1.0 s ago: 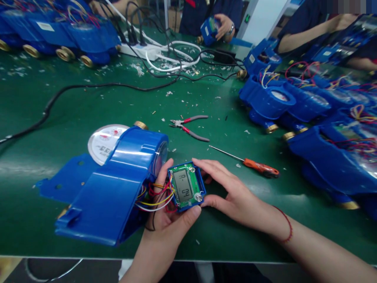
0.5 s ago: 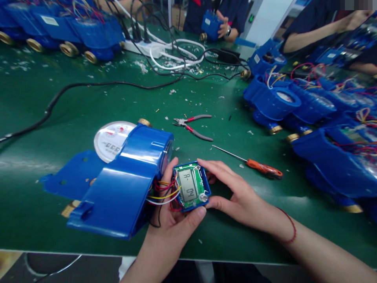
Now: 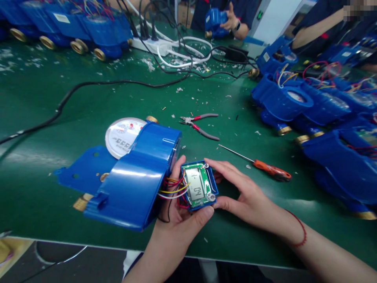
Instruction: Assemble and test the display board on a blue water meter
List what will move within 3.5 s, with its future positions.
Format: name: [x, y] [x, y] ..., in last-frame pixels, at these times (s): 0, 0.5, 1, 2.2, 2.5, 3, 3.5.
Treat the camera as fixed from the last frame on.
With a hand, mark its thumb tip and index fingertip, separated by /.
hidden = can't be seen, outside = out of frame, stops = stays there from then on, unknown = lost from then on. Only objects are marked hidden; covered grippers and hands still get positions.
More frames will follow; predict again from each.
blue water meter with open housing: [134, 173] [135, 175] [132, 175] [138, 178] [132, 166] [91, 168] [68, 149]
LCD display board in blue tray: [199, 186] [198, 186] [199, 185] [195, 182] [180, 176] [91, 190] outside
left hand: [215, 204]/[183, 160] [215, 205]/[184, 159] [212, 204]/[178, 160] [146, 211]/[99, 175] [125, 183]/[101, 149] [35, 164]/[54, 146] [16, 137]/[51, 128]
right hand: [212, 205]/[204, 161] [211, 205]/[205, 162] [212, 202]/[209, 162] [216, 180]/[203, 159] [200, 174]/[189, 151] [133, 156]/[120, 125] [3, 98]/outside

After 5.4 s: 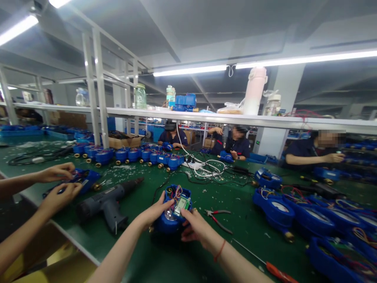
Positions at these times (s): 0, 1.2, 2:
blue water meter with open housing: [171, 212] [179, 211] [180, 213]
LCD display board in blue tray: [182, 206] [182, 193] [186, 196]
left hand: [175, 197]/[164, 191] [182, 213]/[173, 195] [180, 214]/[169, 190]
right hand: [183, 209]/[182, 213] [181, 186]/[183, 185] [189, 229]/[193, 213]

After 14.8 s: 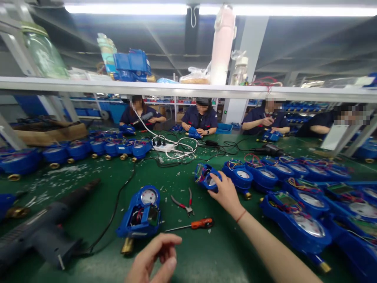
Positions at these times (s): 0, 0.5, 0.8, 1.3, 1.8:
blue water meter with open housing: [142, 214] [142, 214] [144, 214] [144, 236] [153, 248]
blue water meter with loose wires: [207, 178] [222, 179] stops
orange-handled screwdriver: [196, 225] [196, 225] [196, 225] [207, 219] [206, 215]
right hand: [211, 189]/[212, 176] [222, 183]/[229, 175] [220, 188]/[225, 178] [211, 222]/[209, 222] outside/[162, 242]

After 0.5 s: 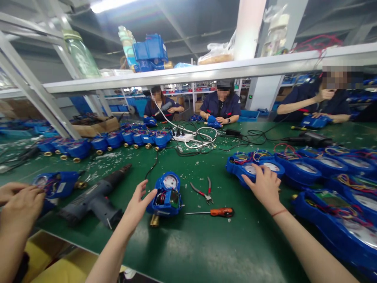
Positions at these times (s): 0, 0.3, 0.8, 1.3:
blue water meter with open housing: [165, 197] [167, 195] [168, 213] [176, 225]
orange-handled screwdriver: [215, 212] [215, 212] [227, 207] [227, 204]
left hand: [155, 186]/[148, 180] [162, 186]/[159, 183] [159, 204]/[162, 200] [169, 214]/[172, 203]
right hand: [245, 174]/[254, 165] [242, 179]/[249, 169] [231, 211]/[229, 210] [181, 262]/[183, 221]

